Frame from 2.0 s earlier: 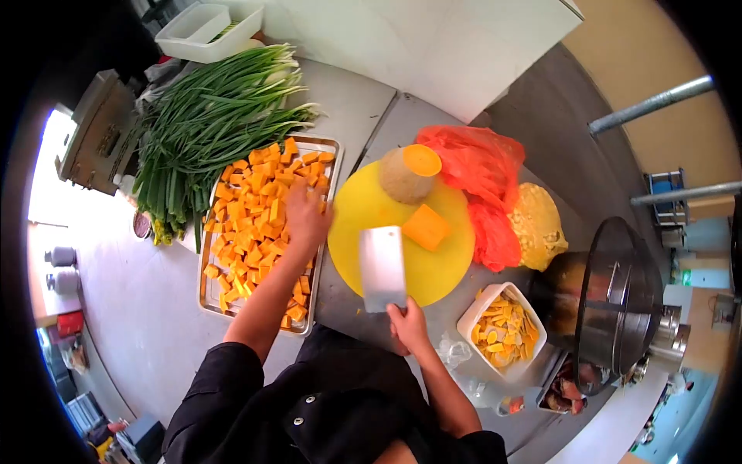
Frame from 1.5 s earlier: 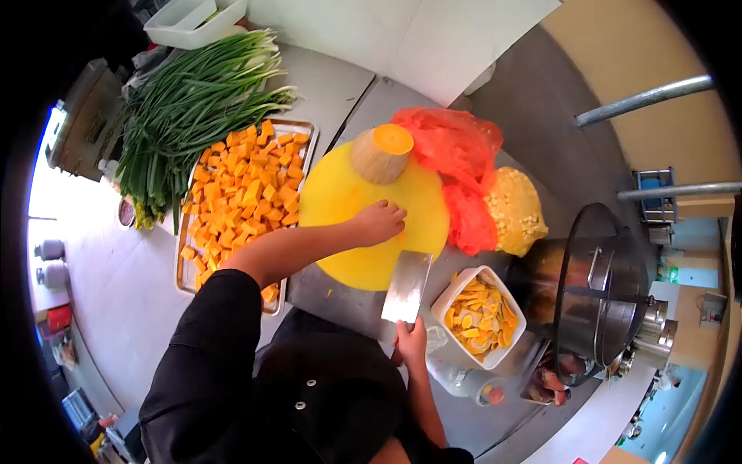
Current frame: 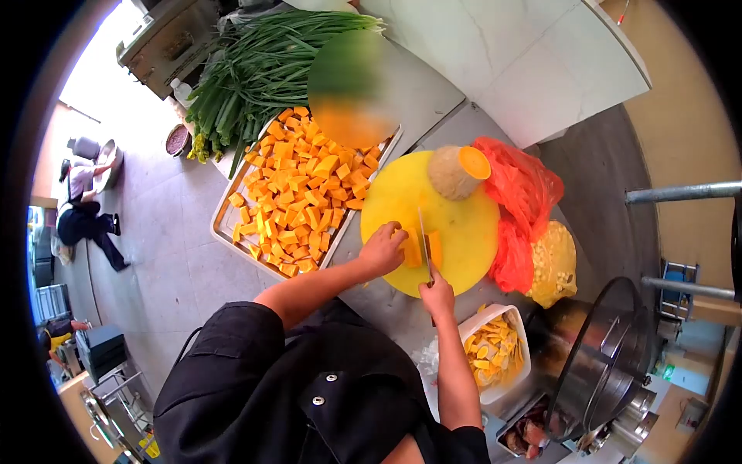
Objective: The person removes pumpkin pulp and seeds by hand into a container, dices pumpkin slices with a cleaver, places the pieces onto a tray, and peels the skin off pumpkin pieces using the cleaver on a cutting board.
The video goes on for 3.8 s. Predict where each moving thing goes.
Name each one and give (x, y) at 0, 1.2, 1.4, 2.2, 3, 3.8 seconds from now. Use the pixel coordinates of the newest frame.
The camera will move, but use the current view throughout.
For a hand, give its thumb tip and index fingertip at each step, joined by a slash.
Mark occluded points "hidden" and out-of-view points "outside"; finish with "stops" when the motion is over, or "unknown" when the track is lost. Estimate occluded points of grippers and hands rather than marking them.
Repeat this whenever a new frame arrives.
steel cleaver: (424, 241) (454, 271) (438, 261) (439, 241) (413, 241) (466, 278)
left hand: (400, 252)/(405, 236) (418, 265)/(419, 247) (414, 263)/(420, 241) (405, 261)/(413, 244) (398, 258)/(408, 244) (433, 270)/(446, 239)
right hand: (426, 283)/(431, 269) (441, 304)/(448, 299) (429, 298)/(438, 291) (435, 280)/(444, 277) (408, 277)/(416, 275) (454, 299)/(450, 305)

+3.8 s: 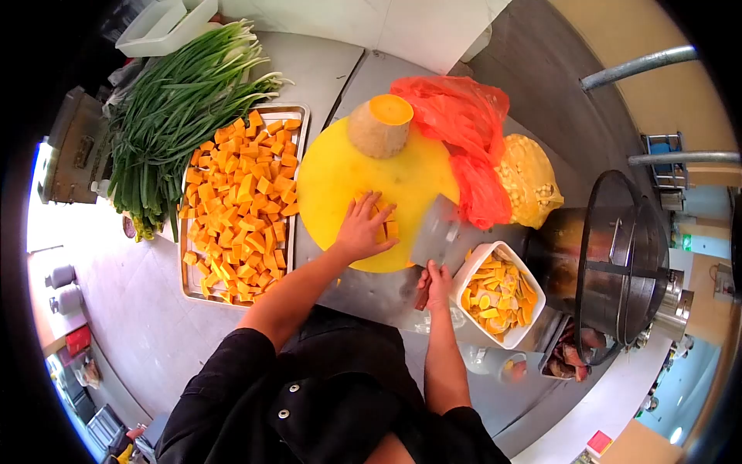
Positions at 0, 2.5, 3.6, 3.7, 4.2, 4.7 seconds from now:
steel cleaver: (436, 233) (417, 266) (413, 273) (414, 275) stops
large pumpkin chunk with skin: (380, 126) (380, 126) (385, 126) (383, 126) (367, 188) (370, 205)
left hand: (393, 242)/(392, 205) (329, 154)/(328, 168) (383, 142)/(377, 98) (392, 135)/(394, 86) (380, 209)/(391, 161) (373, 234)/(385, 184)
right hand: (431, 260)/(431, 267) (407, 279)/(399, 284) (416, 311)/(409, 310) (414, 312)/(405, 314) (411, 302)/(404, 307) (403, 285)/(406, 279)

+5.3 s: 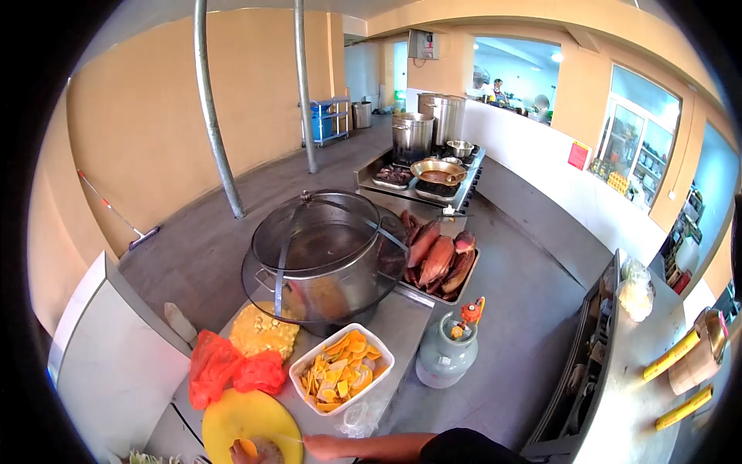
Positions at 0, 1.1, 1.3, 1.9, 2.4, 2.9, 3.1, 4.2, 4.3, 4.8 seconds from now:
steel cleaver: (290, 440) (283, 439) (280, 443) (241, 412) (286, 439) (309, 442) (304, 443) (275, 459) (285, 463) (281, 457)
large pumpkin chunk with skin: (257, 452) (269, 458) outside (261, 459) outside outside outside (273, 458) stops
left hand: (263, 457)/(235, 441) (285, 461)/(264, 438) outside/(263, 439) (282, 460)/(252, 446) outside/(239, 458) outside/(275, 463) outside/(276, 463) outside/(285, 463) stops
right hand: (310, 448)/(310, 445) (310, 450)/(315, 444) (308, 455)/(311, 445) (267, 435)/(272, 431) (310, 461)/(314, 455) (331, 463)/(330, 454) outside/(326, 455) outside/(305, 462) outside outside/(309, 461)

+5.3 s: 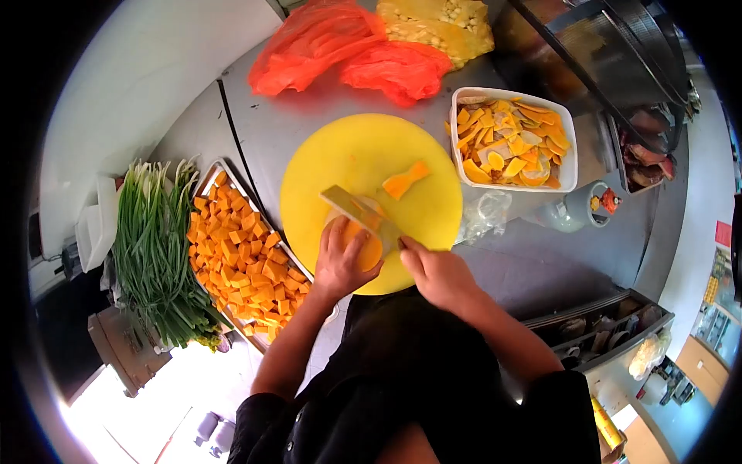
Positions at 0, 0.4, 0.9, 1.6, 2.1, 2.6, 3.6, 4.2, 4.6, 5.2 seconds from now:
steel cleaver: (361, 215) (382, 262) (358, 229) (356, 219) (368, 186) (369, 260) (365, 184) (364, 261) (334, 225) (358, 182)
large pumpkin chunk with skin: (358, 235) (356, 235) (355, 234) (354, 233) (350, 233) (346, 233) (341, 236) stops
left hand: (377, 259)/(367, 229) (377, 258)/(366, 236) (375, 258)/(365, 236) (374, 256)/(366, 236) (372, 258)/(360, 231) (370, 257)/(354, 232) (366, 257)/(352, 235) stops
right hand: (404, 254)/(406, 242) (414, 305)/(423, 280) (389, 268)/(397, 251) (382, 257)/(392, 241) (399, 220)/(399, 228) (402, 304)/(410, 278) (394, 213)/(394, 227) (399, 304)/(406, 277) (369, 256)/(379, 238) (389, 209)/(388, 223)

